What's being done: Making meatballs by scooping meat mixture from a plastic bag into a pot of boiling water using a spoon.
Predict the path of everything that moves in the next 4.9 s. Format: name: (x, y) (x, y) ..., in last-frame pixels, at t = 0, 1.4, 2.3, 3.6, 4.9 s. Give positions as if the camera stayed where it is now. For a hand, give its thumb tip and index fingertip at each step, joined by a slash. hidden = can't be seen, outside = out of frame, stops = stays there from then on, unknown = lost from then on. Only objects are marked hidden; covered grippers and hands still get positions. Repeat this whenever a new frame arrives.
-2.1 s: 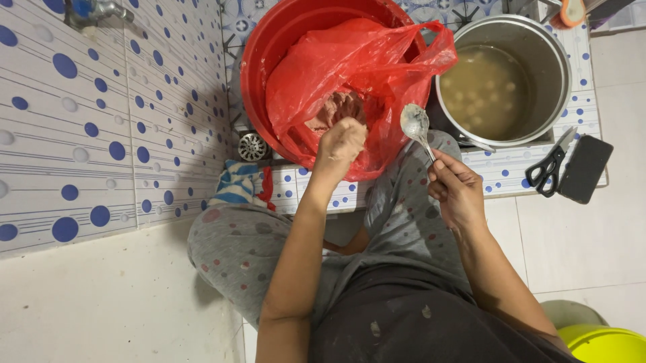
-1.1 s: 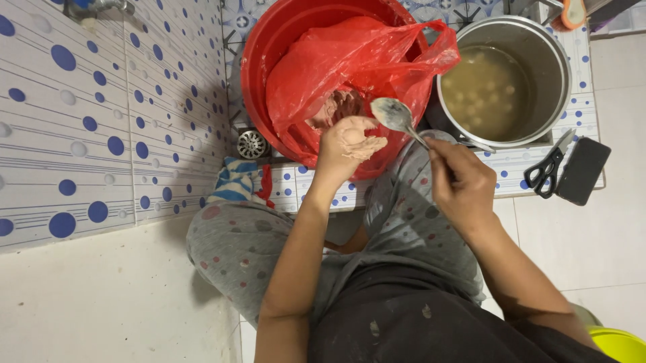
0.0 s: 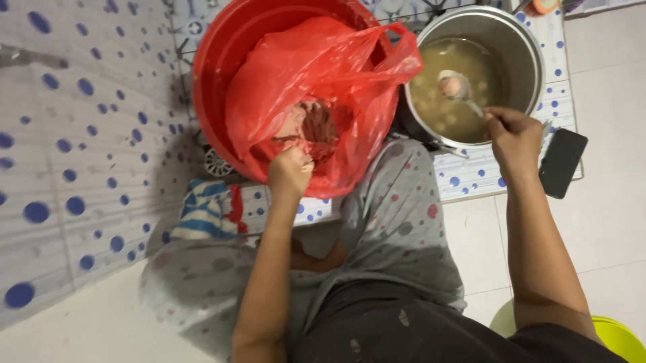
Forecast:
metal spoon: (465, 97) (432, 111) (423, 117) (327, 158) (368, 174)
handful of pink meat paste: (302, 157) hidden hidden (266, 144) (293, 138)
left hand: (304, 162)/(302, 165) (310, 129)/(309, 121) (324, 128)/(328, 136) (275, 143)/(275, 132) (305, 123)/(301, 124)
right hand: (488, 116)/(483, 111) (438, 139)/(435, 131) (433, 145)/(430, 136) (355, 187)/(344, 175) (397, 196)/(386, 188)

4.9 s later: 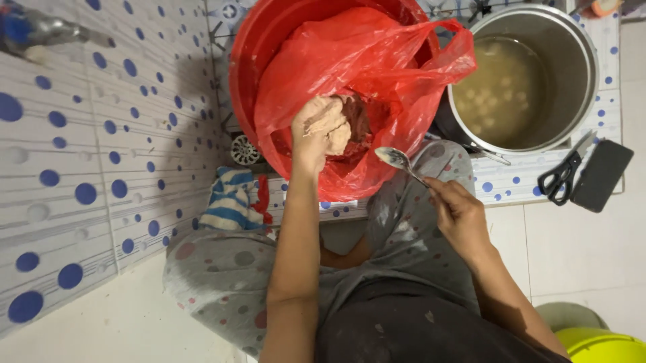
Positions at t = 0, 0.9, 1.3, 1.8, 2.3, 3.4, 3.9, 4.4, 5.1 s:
metal spoon: (403, 165) (409, 156) (413, 152) (424, 130) (373, 86) (508, 104) (483, 119) (503, 111) (537, 97)
handful of pink meat paste: (328, 123) (344, 129) (344, 120) (341, 110) (345, 115) hidden hidden (330, 127) (324, 131)
pink meatball: hidden hidden hidden hidden (340, 101) (497, 99) (490, 93) hidden hidden
left hand: (342, 108)/(338, 109) (368, 119)/(349, 111) (357, 102)/(355, 98) (360, 95)/(354, 94) (364, 112)/(354, 108) (332, 131)/(328, 123) (315, 116)/(307, 114) (335, 126)/(331, 129) (329, 109)/(345, 116)
right hand: (433, 190)/(422, 181) (436, 182)/(426, 171) (439, 178)/(429, 168) (450, 158)/(442, 147) (412, 116)/(397, 106) (520, 117)/(519, 114) (502, 128)/(494, 126) (514, 115)/(517, 118) (550, 112)/(545, 108)

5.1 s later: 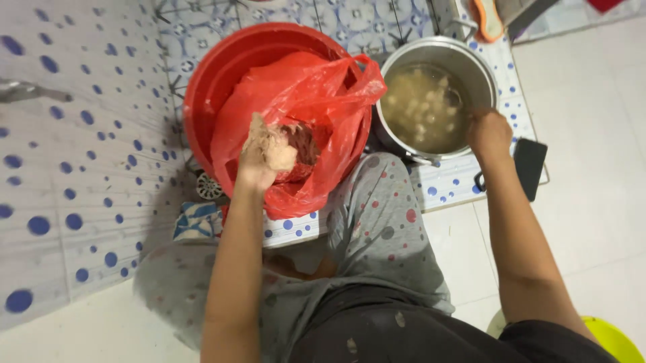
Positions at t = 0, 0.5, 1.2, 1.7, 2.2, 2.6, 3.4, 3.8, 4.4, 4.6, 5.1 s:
metal spoon: (459, 105) (430, 105) (410, 106) (410, 107) (410, 106) (412, 106) (298, 124) (314, 153) (435, 133) (448, 91) (319, 166)
handful of pink meat paste: (276, 149) (265, 146) (257, 148) (271, 144) (269, 145) (281, 150) (292, 156) (292, 155) (291, 154) (293, 156) (293, 145)
pink meatball: hidden hidden hidden hidden hidden (267, 134) (283, 135) (298, 148) (425, 129) hidden hidden
left hand: (277, 130)/(292, 134) (268, 122)/(254, 121) (265, 127)/(254, 129) (285, 145)/(273, 123) (282, 135)/(278, 120) (292, 141)/(281, 131) (304, 138)/(301, 154) (302, 148)/(302, 143) (301, 142)/(295, 141) (299, 138)/(292, 144) (298, 129)/(298, 119)
right hand: (472, 116)/(468, 114) (432, 131)/(429, 125) (411, 134)/(411, 128) (412, 134)/(411, 127) (412, 134)/(411, 127) (414, 134)/(412, 128) (340, 150)/(325, 143) (348, 164)/(341, 158) (445, 139)/(445, 135) (460, 112)/(456, 105) (333, 171)/(329, 168)

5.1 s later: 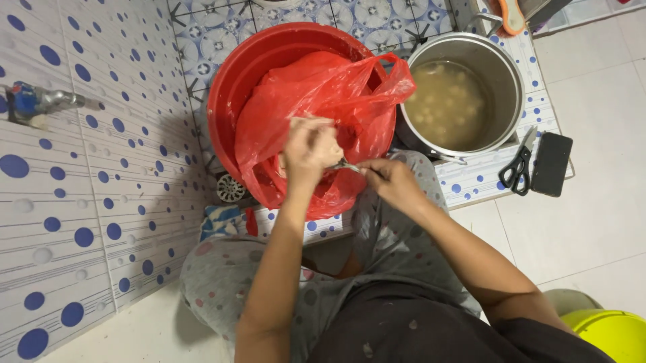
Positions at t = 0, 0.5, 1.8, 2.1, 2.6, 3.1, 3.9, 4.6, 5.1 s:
metal spoon: (346, 165) (352, 174) (367, 145) (368, 145) (367, 144) (366, 121) (368, 146) (458, 85) (357, 161)
handful of pink meat paste: (324, 146) (301, 143) (312, 144) (316, 144) (318, 148) (319, 143) (325, 146) (318, 150) (320, 138)
pink meatball: hidden hidden hidden (305, 129) (308, 135) (325, 136) (354, 139) hidden hidden
left hand: (329, 129)/(329, 120) (302, 124)/(289, 127) (331, 135)/(321, 123) (330, 143)/(323, 128) (331, 138)/(323, 133) (337, 135)/(326, 120) (329, 144)/(327, 144) (332, 136)/(318, 146) (352, 139)/(341, 129)
right hand: (361, 171)/(356, 167) (373, 183)/(365, 178) (382, 163)/(376, 156) (381, 162)/(377, 156) (381, 162)/(377, 155) (386, 142)/(380, 135) (396, 159)/(388, 152) (468, 106)/(463, 97) (372, 169)/(365, 164)

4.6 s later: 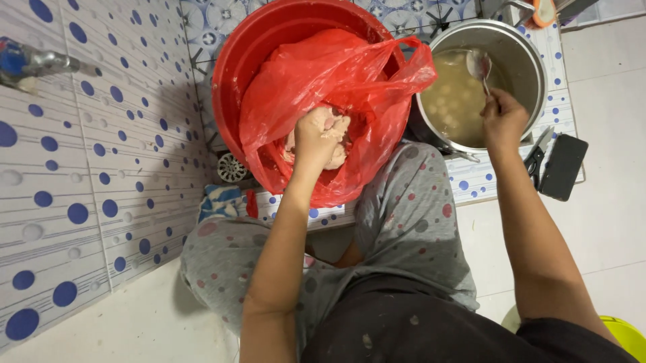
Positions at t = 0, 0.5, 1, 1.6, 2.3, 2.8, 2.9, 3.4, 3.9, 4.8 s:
metal spoon: (482, 77) (372, 150) (386, 140) (390, 130) (388, 129) (388, 128) (388, 128) (406, 107) (354, 126) (472, 114)
handful of pink meat paste: (331, 136) (336, 124) (323, 126) (336, 131) (333, 132) (331, 131) (334, 134) (335, 131) (341, 144) (333, 139)
left hand: (348, 122)/(331, 131) (370, 127)/(360, 116) (335, 111)/(324, 110) (350, 128)/(345, 114) (348, 131)/(346, 114) (351, 126)/(347, 108) (348, 126)/(343, 114) (366, 121)/(349, 105) (345, 129)/(346, 137) (344, 130)/(332, 137)
right hand: (491, 100)/(487, 91) (388, 161)/(380, 154) (405, 156)/(399, 150) (403, 151)/(399, 143) (402, 149)/(397, 141) (401, 149)/(397, 142) (401, 149)/(397, 142) (421, 135)/(418, 125) (383, 151)/(371, 142) (481, 122)/(476, 117)

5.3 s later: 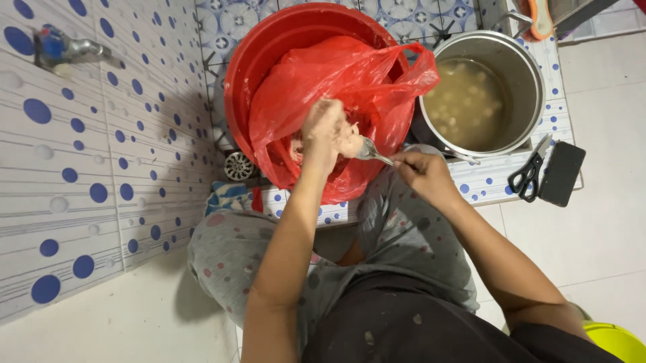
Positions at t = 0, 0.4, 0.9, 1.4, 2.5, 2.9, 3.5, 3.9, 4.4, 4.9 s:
metal spoon: (372, 153) (374, 149) (388, 138) (389, 138) (374, 112) (361, 134) (464, 122) (470, 77) (380, 151) (383, 152)
handful of pink meat paste: (341, 131) (333, 121) (330, 125) (340, 123) (348, 131) (345, 144) (336, 135) (333, 135) (340, 122) (330, 127)
pink meatball: hidden hidden hidden (334, 111) (346, 120) (344, 128) (452, 116) hidden hidden hidden
left hand: (341, 105)/(338, 106) (352, 114)/(342, 109) (321, 95)/(335, 117) (354, 114)/(351, 116) (369, 127)/(356, 117) (353, 139)/(350, 122) (344, 131)/(338, 130) (350, 108)/(337, 122) (371, 133)/(366, 129) (352, 119)/(336, 121)
right hand: (395, 162)/(389, 156) (398, 160)/(392, 153) (404, 158)/(399, 149) (403, 159)/(399, 151) (404, 142)/(394, 132) (387, 153)/(378, 144) (476, 132)/(475, 126) (482, 105)/(477, 93) (394, 153)/(388, 151) (405, 167)/(398, 163)

